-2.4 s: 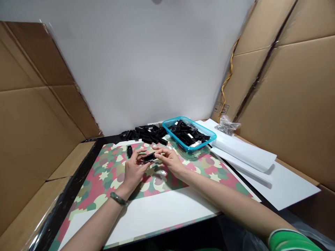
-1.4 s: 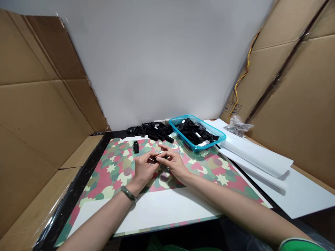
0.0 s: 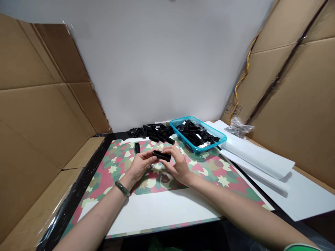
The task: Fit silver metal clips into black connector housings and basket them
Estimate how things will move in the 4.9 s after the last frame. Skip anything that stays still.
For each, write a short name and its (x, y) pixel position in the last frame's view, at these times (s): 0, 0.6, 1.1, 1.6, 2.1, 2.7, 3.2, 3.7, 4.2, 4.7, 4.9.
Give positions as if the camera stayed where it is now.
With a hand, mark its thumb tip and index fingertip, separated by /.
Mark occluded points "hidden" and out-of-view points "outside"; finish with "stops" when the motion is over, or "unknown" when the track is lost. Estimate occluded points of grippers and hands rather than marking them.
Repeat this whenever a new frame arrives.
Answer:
black connector housing with white label: (162, 155) (162, 161) (163, 157) (162, 155) (162, 158) (160, 155) (156, 156) (143, 150) (151, 157) (156, 161) (157, 162)
small silver metal clip: hidden hidden hidden hidden hidden hidden hidden (159, 161) (155, 145) hidden hidden
left hand: (159, 157)/(158, 151) (160, 160)/(161, 155) (159, 157)/(159, 150) (155, 154)/(159, 152) (156, 152)/(155, 157) (153, 151)/(152, 156) (160, 157)/(160, 152) (149, 148)/(149, 145) (150, 147)/(153, 149) (155, 152)/(158, 153) (155, 152)/(159, 152)
right hand: (160, 159)/(161, 155) (161, 164)/(154, 160) (160, 160)/(157, 153) (162, 153)/(160, 150) (162, 152)/(161, 154) (165, 151)/(163, 152) (164, 151)/(162, 149) (159, 163)/(160, 162) (157, 148)/(158, 147) (156, 150)/(156, 151) (155, 150)/(157, 152)

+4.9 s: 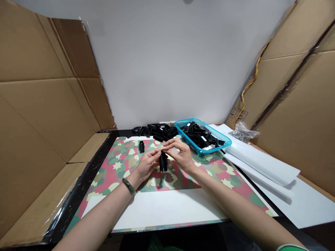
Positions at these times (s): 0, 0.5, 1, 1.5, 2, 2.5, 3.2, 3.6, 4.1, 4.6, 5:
black connector housing with white label: (163, 161) (164, 162) (163, 160) (165, 160) (167, 161) (167, 161) (167, 160) (168, 150) (165, 152) stops
left hand: (163, 151)/(165, 152) (163, 153)/(166, 151) (160, 152)/(162, 149) (161, 154)/(162, 150) (162, 154)/(160, 150) (163, 154)/(161, 150) (161, 154)/(160, 151) (162, 153)/(160, 146) (159, 151)/(161, 151) (159, 150)/(157, 153) (159, 149)/(155, 151)
right hand: (163, 149)/(164, 151) (164, 150)/(164, 154) (165, 156)/(157, 151) (161, 164)/(157, 153) (165, 165)/(161, 155) (166, 163)/(160, 155) (167, 162)/(159, 153) (165, 153)/(164, 144) (165, 152)/(163, 146) (166, 151)/(163, 148) (166, 150)/(165, 148)

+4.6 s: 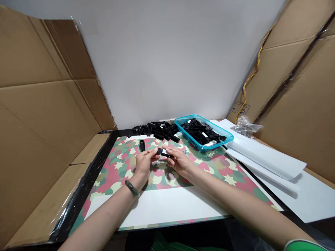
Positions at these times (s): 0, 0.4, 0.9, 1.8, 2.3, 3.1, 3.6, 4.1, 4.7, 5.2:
black connector housing with white label: (142, 146) (142, 146) (142, 144) (151, 141) (156, 144) (164, 151) (161, 155) (165, 160) (166, 161) (168, 157)
small silver metal clip: hidden hidden hidden hidden (164, 158) (166, 149) (167, 147) hidden hidden hidden
left hand: (159, 148)/(157, 151) (159, 147)/(155, 149) (145, 144)/(144, 142) (145, 141)/(148, 142) (151, 143)/(153, 146) (169, 161)/(162, 142) (167, 163)/(163, 146) (173, 170)/(165, 145) (172, 171)/(168, 144) (172, 167)/(163, 141)
right hand: (166, 149)/(163, 146) (166, 148)/(165, 146) (200, 126)/(199, 121) (162, 153)/(165, 153) (164, 157)/(166, 158) (166, 149)/(168, 150) (167, 148)/(168, 147) (167, 150)/(166, 153) (167, 151)/(166, 155) (167, 152)/(160, 150)

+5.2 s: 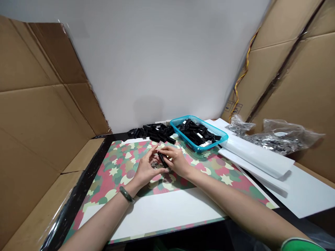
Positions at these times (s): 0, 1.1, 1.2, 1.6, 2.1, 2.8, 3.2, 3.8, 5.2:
black connector housing with white label: (163, 160) (161, 159) (161, 158) (162, 157) (163, 152) (160, 155) (161, 154) (157, 156) (148, 152)
left hand: (168, 170)/(158, 144) (156, 154)/(158, 152) (156, 154)/(157, 151) (157, 155)/(157, 152) (156, 154)/(156, 151) (151, 148)/(156, 151) (155, 151)/(155, 150) (161, 158)/(160, 148) (153, 153)/(151, 150)
right hand: (162, 155)/(155, 153) (158, 165)/(155, 157) (158, 163)/(155, 155) (159, 161)/(155, 151) (160, 152)/(159, 143) (160, 151)/(156, 148) (163, 148)/(159, 149) (163, 149)/(160, 148) (179, 155)/(179, 156)

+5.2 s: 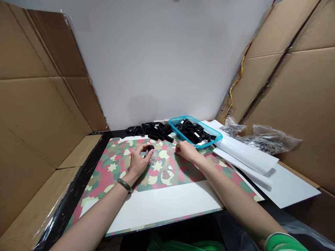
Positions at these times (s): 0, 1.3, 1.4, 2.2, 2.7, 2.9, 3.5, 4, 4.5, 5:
black connector housing with white label: (149, 149) (159, 154) (159, 154) (164, 154) (165, 154) (164, 153) (165, 154) (164, 157) stops
small silver metal clip: (176, 152) (160, 153) hidden hidden hidden hidden hidden hidden hidden hidden
left hand: (153, 150)/(152, 147) (162, 157)/(159, 153) (162, 157)/(159, 153) (163, 158)/(160, 151) (162, 154)/(164, 152) (161, 153)/(164, 149) (163, 156)/(163, 152) (164, 158)/(164, 155) stops
right hand: (178, 153)/(178, 154) (161, 153)/(161, 154) (160, 153)/(161, 154) (164, 146)/(161, 152) (163, 149)/(161, 154) (164, 147)/(161, 151) (168, 153)/(164, 152) (166, 157)/(159, 156) (166, 157)/(160, 158) (161, 153)/(160, 147)

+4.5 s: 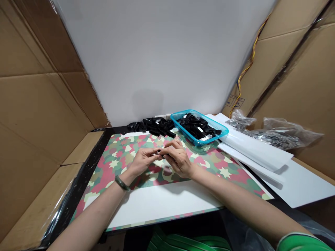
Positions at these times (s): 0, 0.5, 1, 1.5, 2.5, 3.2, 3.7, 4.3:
black connector housing with white label: (164, 153) (165, 154) (164, 155) (166, 153) (165, 148) (163, 147) stops
left hand: (164, 155)/(165, 152) (164, 157)/(165, 150) (165, 159)/(166, 150) (162, 158)/(159, 147) (160, 154)/(158, 143) (157, 149)/(155, 143) (155, 148)/(153, 144) (154, 147)/(152, 143)
right hand: (166, 154)/(159, 155) (161, 150)/(161, 144) (159, 155)/(159, 147) (161, 156)/(159, 146) (161, 152)/(163, 149) (164, 151)/(165, 146) (162, 151)/(164, 148) (162, 151)/(164, 149)

